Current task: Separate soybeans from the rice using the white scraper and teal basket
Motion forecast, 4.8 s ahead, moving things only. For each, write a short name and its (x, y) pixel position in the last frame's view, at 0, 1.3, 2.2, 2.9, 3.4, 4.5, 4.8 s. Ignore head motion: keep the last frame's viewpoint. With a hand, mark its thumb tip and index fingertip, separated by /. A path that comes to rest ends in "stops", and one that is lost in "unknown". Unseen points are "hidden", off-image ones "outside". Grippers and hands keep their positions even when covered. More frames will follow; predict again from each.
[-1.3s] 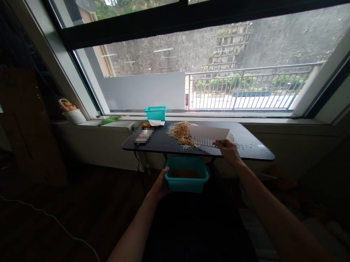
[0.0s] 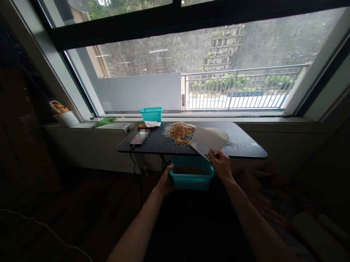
white slotted scraper: (207, 143) (209, 137) (206, 140) (185, 141) (210, 139) (196, 138) (198, 139)
teal plastic basket: (192, 173) (196, 172) (194, 173) (182, 173) (187, 176) (180, 171) (179, 171)
left hand: (174, 165)/(182, 167) (178, 162)/(186, 165) (174, 162)/(182, 164) (165, 167)/(173, 168) (170, 168)/(177, 170) (163, 166)/(171, 168) (162, 166)/(169, 167)
right hand: (209, 151)/(209, 153) (213, 144)/(214, 146) (212, 147)/(213, 150) (192, 149)/(193, 152) (215, 147)/(215, 149) (204, 146)/(204, 148) (206, 147)/(205, 149)

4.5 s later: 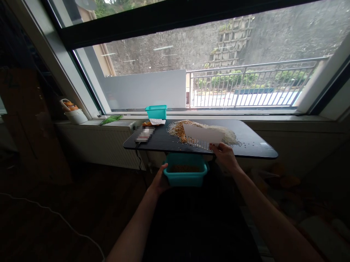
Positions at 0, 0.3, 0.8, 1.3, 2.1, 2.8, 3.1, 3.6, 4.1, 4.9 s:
white slotted scraper: (202, 136) (204, 137) (191, 140) (167, 145) (212, 140) (209, 140) (208, 135) (201, 135) (200, 136) (198, 139)
teal plastic basket: (185, 170) (184, 169) (178, 166) (165, 166) (191, 175) (191, 174) (191, 175) (191, 175) (193, 172) (195, 171)
left hand: (168, 164)/(176, 166) (167, 164)/(174, 165) (160, 160)/(167, 161) (149, 159)/(156, 160) (174, 166)/(181, 168) (173, 167)/(180, 168) (174, 167)/(181, 168) (173, 167)/(181, 168) (176, 162)/(182, 164) (176, 159)/(183, 161)
right hand: (210, 145)/(210, 147) (212, 145)/(211, 147) (200, 147)/(199, 147) (180, 149)/(178, 148) (218, 150)/(218, 150) (216, 150)/(215, 150) (216, 143)/(215, 144) (208, 142)/(209, 143) (209, 143)/(208, 144) (207, 144)/(208, 146)

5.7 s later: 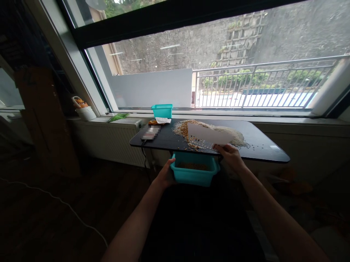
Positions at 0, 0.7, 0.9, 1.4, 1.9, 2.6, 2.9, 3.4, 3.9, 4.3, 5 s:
white slotted scraper: (207, 137) (209, 142) (208, 143) (202, 140) (200, 141) (194, 140) (198, 140) (221, 143) (219, 140) stops
teal plastic basket: (195, 169) (196, 170) (195, 170) (194, 169) (192, 168) (190, 167) (187, 167) (193, 171) (195, 174) stops
left hand: (176, 158)/(183, 161) (177, 158)/(185, 160) (176, 158)/(184, 160) (175, 157)/(183, 160) (174, 158)/(182, 160) (171, 157)/(179, 160) (169, 158)/(176, 161) (176, 164)/(183, 166) (178, 165)/(185, 167) stops
right hand: (216, 145)/(214, 146) (218, 149)/(218, 149) (218, 150)/(217, 151) (212, 147)/(211, 147) (211, 148)/(210, 148) (204, 145)/(203, 146) (207, 147)/(206, 147) (226, 153)/(225, 155) (225, 150)/(224, 154) (223, 149)/(223, 153) (222, 150)/(221, 152)

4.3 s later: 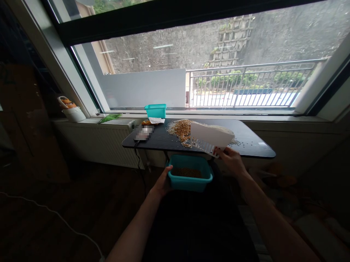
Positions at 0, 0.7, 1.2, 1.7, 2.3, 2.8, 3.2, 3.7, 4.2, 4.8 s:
white slotted scraper: (210, 138) (210, 139) (207, 140) (204, 138) (201, 137) (201, 138) (202, 139) (200, 141) (213, 138) (210, 136)
right hand: (215, 147)/(215, 151) (214, 148)/(214, 151) (213, 148)/(213, 151) (211, 148)/(211, 151) (209, 147)/(208, 149) (209, 146)/(209, 149) (211, 148)/(211, 150) (206, 151)/(205, 154) (219, 146)/(218, 149) (216, 143)/(216, 147)

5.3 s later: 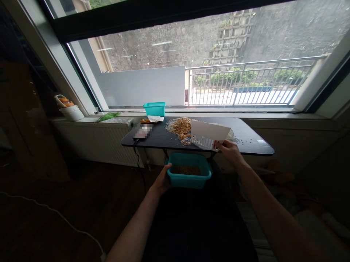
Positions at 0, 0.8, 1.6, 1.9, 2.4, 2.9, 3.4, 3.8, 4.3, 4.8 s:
white slotted scraper: (208, 135) (209, 136) (207, 135) (205, 135) (206, 135) (200, 138) (192, 139) (204, 133) (200, 133) (200, 134)
right hand: (215, 142)/(215, 145) (215, 143)/(215, 146) (213, 143)/(213, 146) (211, 142)/(212, 146) (212, 142)/(213, 146) (210, 145)/(209, 148) (201, 145)/(200, 146) (211, 140)/(211, 143) (208, 140)/(207, 143) (208, 141)/(207, 144)

